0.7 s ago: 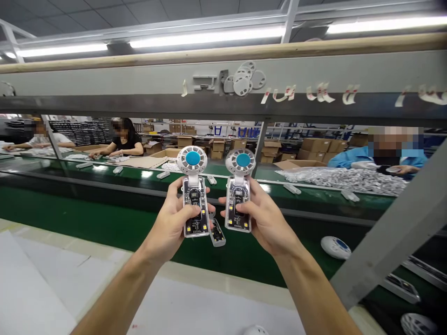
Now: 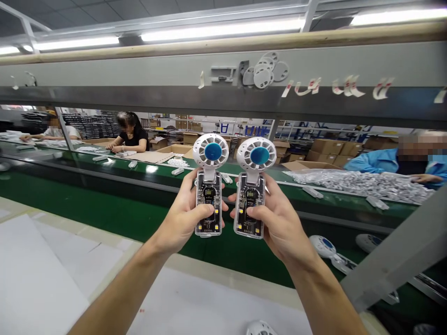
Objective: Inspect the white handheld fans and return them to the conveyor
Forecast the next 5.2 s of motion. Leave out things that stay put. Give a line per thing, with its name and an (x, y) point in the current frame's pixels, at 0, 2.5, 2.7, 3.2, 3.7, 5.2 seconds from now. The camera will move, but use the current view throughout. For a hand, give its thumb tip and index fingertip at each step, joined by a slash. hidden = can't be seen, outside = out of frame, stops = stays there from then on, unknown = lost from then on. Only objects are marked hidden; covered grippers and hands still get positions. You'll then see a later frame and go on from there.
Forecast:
white handheld fan: (210, 185) hidden (180, 221) (99, 203) stops
white handheld fan: (253, 188) (246, 218) (226, 240) (126, 217) stops
white handheld fan: (228, 234) (228, 234) (228, 234) (144, 206) hidden (227, 174)
white handheld fan: (337, 260) (337, 260) (337, 260) (337, 260) (247, 228) (280, 185)
right hand: (244, 207)/(248, 172) (235, 204)/(240, 198) (215, 224)/(218, 221) (243, 237)/(247, 231) (229, 230)/(234, 226) (267, 200)/(261, 175)

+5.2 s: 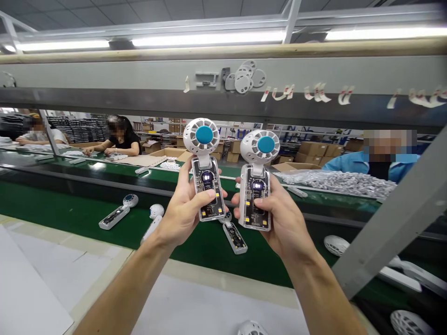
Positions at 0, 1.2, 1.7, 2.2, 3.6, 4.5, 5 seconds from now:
white handheld fan: (206, 170) (205, 175) hidden hidden (81, 207) stops
white handheld fan: hidden (254, 180) hidden hidden (103, 217) stops
white handheld fan: (233, 234) (233, 234) (233, 234) (233, 234) (154, 214) (208, 182) (210, 181)
white handheld fan: hidden hidden (303, 248) hidden (246, 254) (244, 184) (249, 184)
left hand: (219, 191)/(203, 158) (220, 193)/(206, 167) unknown

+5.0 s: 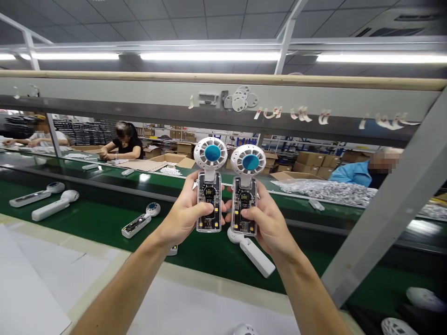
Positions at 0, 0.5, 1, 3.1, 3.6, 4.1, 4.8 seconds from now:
white handheld fan: hidden hidden hidden (182, 208) (205, 219) (191, 229) (166, 227)
white handheld fan: (246, 190) (247, 189) (249, 188) hidden (241, 238) (207, 238) (207, 238)
white handheld fan: (251, 251) (251, 251) (251, 251) (251, 251) (251, 251) (251, 251) (142, 216)
left hand: (221, 204)/(209, 173) (218, 205)/(207, 174) (217, 204)/(206, 175) (204, 198)/(200, 192) (210, 220)/(205, 215) (194, 222)/(186, 217) (148, 218)/(143, 210)

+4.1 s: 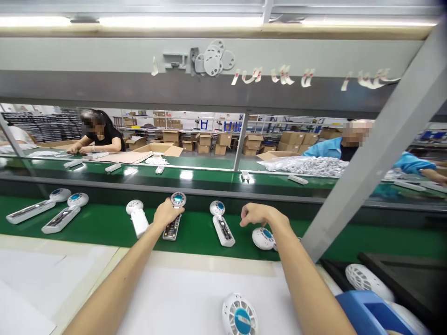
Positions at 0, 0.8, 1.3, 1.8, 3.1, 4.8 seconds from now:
white handheld fan: (175, 216) (145, 218) stops
white handheld fan: (138, 218) (116, 210) (133, 187) (149, 173) (167, 161) (138, 183)
white handheld fan: (270, 242) (270, 242) (234, 236) (226, 195) (221, 170) (230, 194)
left hand: (183, 208)/(175, 205) (134, 211)/(128, 203) (135, 185)/(137, 180) (169, 173)/(176, 169) (198, 185)/(185, 154) (201, 180)/(193, 169)
right hand: (242, 227)/(242, 220) (233, 207)/(231, 205) (235, 238)/(235, 233) (228, 190)/(226, 193) (222, 190)/(226, 153) (228, 179)/(222, 169)

